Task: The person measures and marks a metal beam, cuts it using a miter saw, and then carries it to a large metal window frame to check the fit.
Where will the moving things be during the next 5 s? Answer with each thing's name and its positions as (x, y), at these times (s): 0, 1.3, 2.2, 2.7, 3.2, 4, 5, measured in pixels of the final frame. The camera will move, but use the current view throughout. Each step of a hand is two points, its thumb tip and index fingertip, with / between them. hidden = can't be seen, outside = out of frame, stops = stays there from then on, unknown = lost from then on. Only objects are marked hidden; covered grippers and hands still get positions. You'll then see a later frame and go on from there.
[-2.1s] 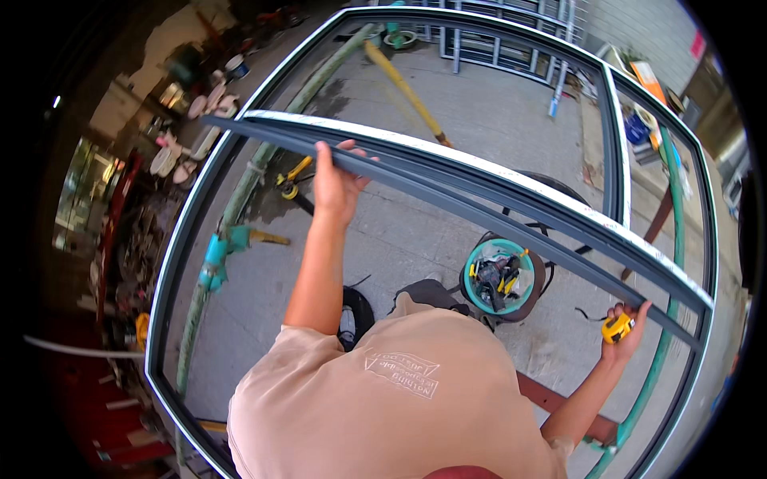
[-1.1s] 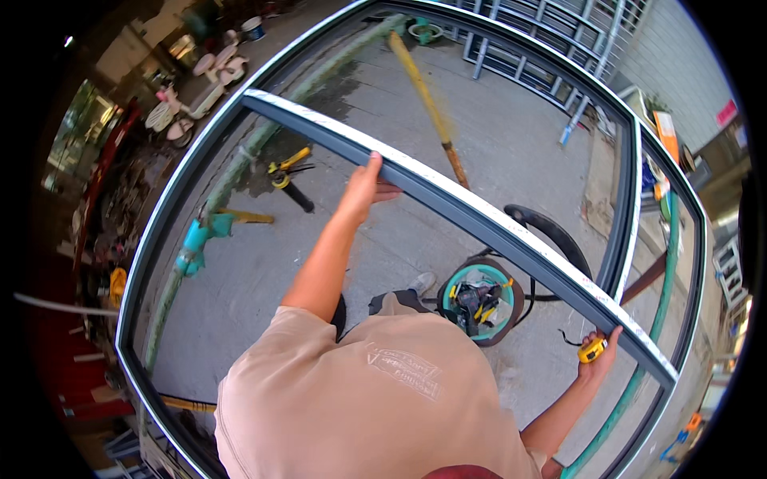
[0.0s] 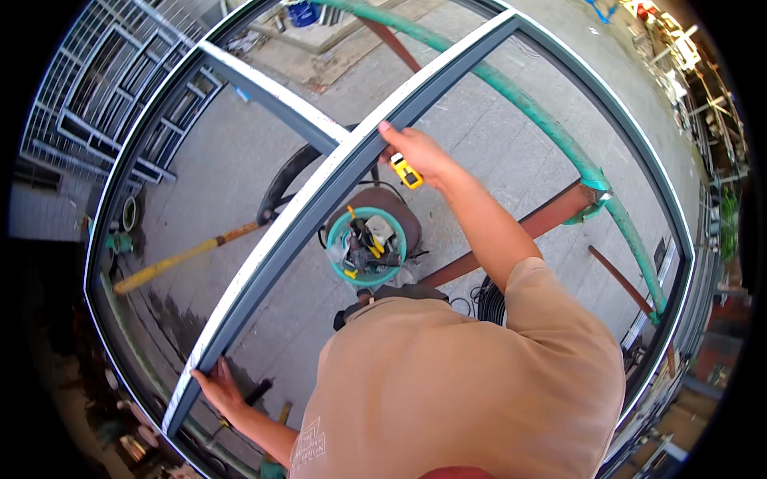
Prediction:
long dark gray metal beam: (300, 228) (325, 197) (328, 199) (324, 200) stops
yellow tape measure: (407, 172) (398, 183) (393, 172) (394, 174) (392, 174) (387, 171) (406, 187)
left hand: (190, 370)/(201, 355) (277, 266)/(277, 239) stops

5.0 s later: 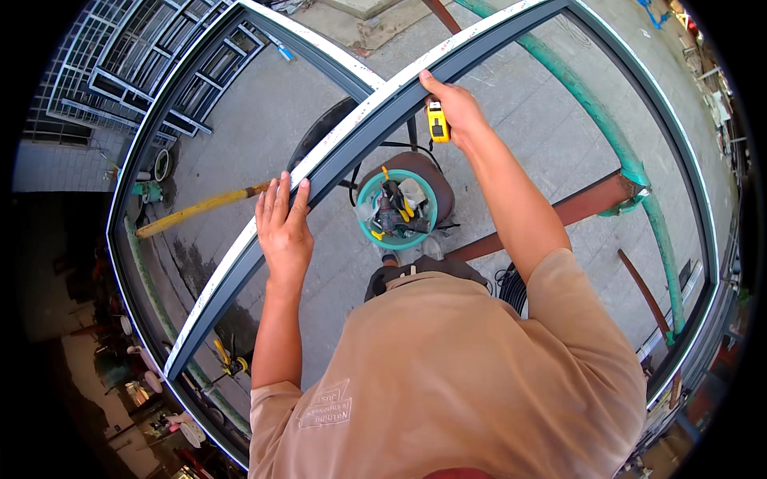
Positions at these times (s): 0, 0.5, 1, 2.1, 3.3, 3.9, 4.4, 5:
long dark gray metal beam: (354, 147) (385, 178) (444, 177) (455, 266) (381, 392) (383, 415) (432, 394) (463, 391)
yellow tape measure: (437, 122) (491, 195) (585, 199) (392, 226) (330, 344) hidden hidden hidden
left hand: (299, 208)/(306, 182) (313, 248)/(314, 206) (346, 260)/(353, 212) (443, 286)/(451, 253) (388, 389)/(376, 382) (389, 412)/(371, 407) (453, 402)/(444, 404) (491, 400)/(484, 398)
right hand: (422, 73)/(422, 92) (492, 101)/(461, 96) (553, 118)/(513, 97) (480, 155)/(464, 177) (418, 229)/(420, 214) (355, 292)/(353, 286) (356, 362)/(355, 358) (411, 386)/(407, 381)

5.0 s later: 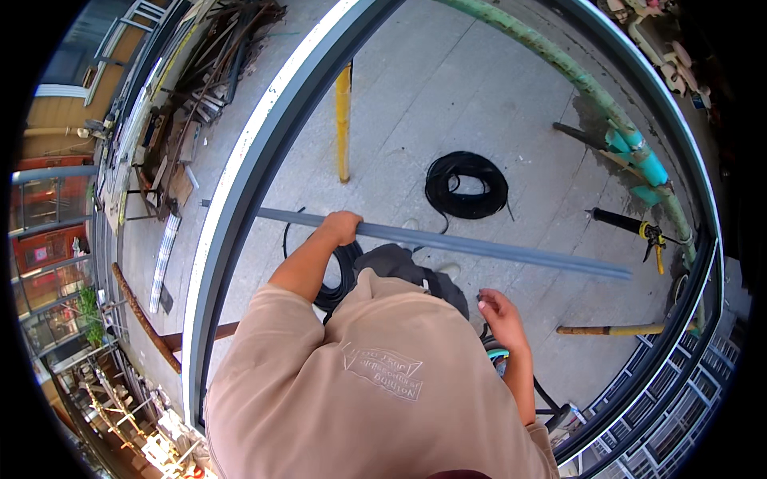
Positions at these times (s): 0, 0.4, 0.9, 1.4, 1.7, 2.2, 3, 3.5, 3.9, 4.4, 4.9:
long dark gray metal beam: (389, 234) (393, 222) (366, 209) (310, 200) (293, 194) (274, 195) (205, 67) (197, 2) outside outside outside
left hand: (349, 235)/(357, 229) (358, 225)/(364, 216) (338, 212)/(341, 202) (299, 199)/(305, 197) (288, 209)/(292, 206) (271, 191)/(275, 187) (201, 64)/(207, 56) (183, 3)/outside outside outside outside
right hand: (482, 307)/(483, 294) (493, 284)/(494, 276) (493, 259)/(493, 256) (403, 203)/(402, 202) (364, 182)/(366, 180) (340, 193)/(343, 178) (260, 87)/(270, 81) (232, 19)/(239, 14) outside outside outside

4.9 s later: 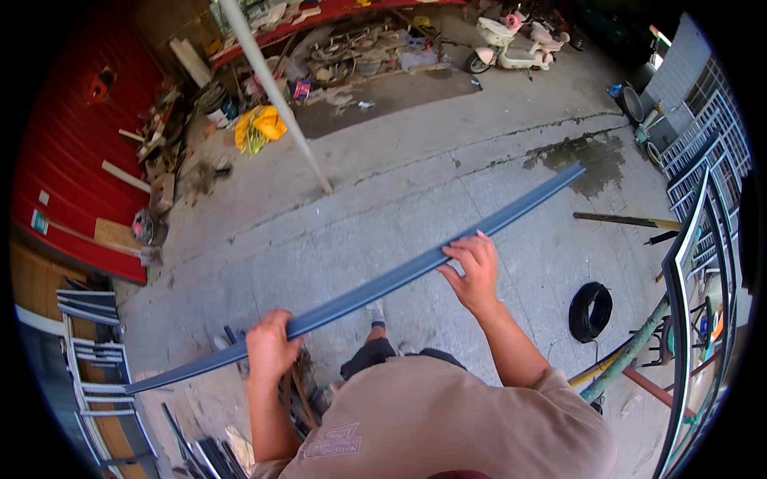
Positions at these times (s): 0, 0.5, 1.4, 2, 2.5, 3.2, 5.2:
long dark gray metal beam: (348, 302) (393, 208) (416, 152) (452, 95) (507, 93) (537, 77) (571, 56)
left hand: (299, 338)/(288, 324) (378, 232)/(369, 217) (416, 177)/(401, 178) (458, 109)/(452, 108) (506, 102)/(499, 100) (533, 81)/(527, 81) (569, 55)/(564, 54)
right hand: (442, 268)/(448, 252) (506, 238)/(520, 225) (539, 180)/(539, 185) (539, 237)/(536, 243) (578, 158)/(578, 165) (614, 101)/(614, 103) (625, 12)/(625, 11)

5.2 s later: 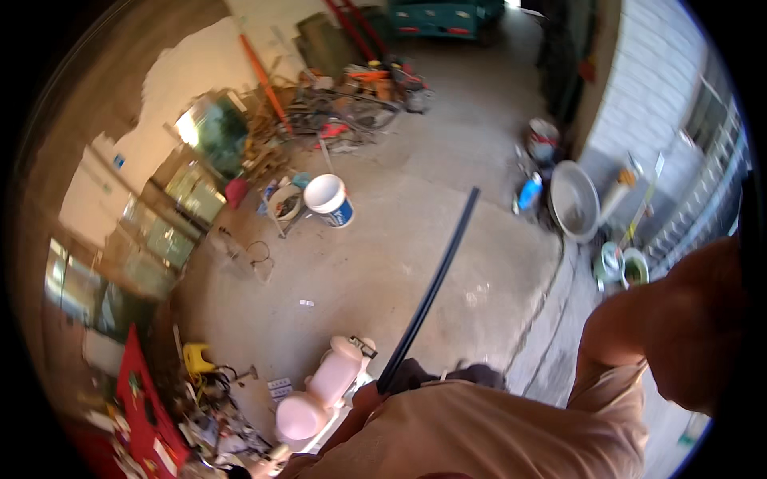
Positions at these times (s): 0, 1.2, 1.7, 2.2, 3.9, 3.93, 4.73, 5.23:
long dark gray metal beam: (401, 351) (276, 280) (241, 322) (196, 334) (124, 332) (124, 332) (126, 345) (123, 344)
left hand: (390, 395)/(379, 391) (293, 291)/(289, 302) (258, 311)/(262, 322) (207, 322)/(211, 332) (124, 326)/(128, 331) (123, 327)/(128, 332) (125, 338)/(130, 344) (122, 338)/(127, 341)

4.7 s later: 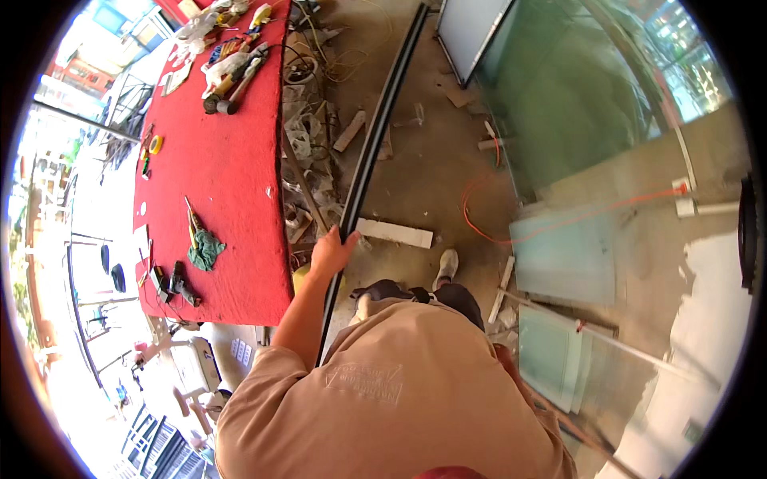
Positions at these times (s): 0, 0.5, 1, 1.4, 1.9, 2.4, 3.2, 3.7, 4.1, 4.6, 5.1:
long dark gray metal beam: (352, 213) (374, 184) (371, 118) (371, 111) (398, 94) (358, 86) (347, 102) (352, 102) (362, 83) (363, 84) (356, 88)
left hand: (357, 235)/(341, 240) (384, 199)/(368, 214) (379, 120)/(370, 138) (380, 107)/(367, 123) (408, 90)/(398, 108) (367, 82)/(365, 100) (355, 86)/(347, 101) (359, 99)/(349, 113) (370, 118)/(363, 127) (368, 127)/(358, 131) (358, 131)/(350, 131)
right hand: (488, 343)/(485, 346) (532, 196)/(531, 200) (521, 171)/(522, 178) (473, 93)/(476, 98) (460, 64)/(464, 68) (458, 64)/(462, 69) (362, 67)/(365, 78) (349, 55)/(356, 68) (358, 62)/(364, 68) (356, 70)/(364, 76) (351, 73)/(361, 81)

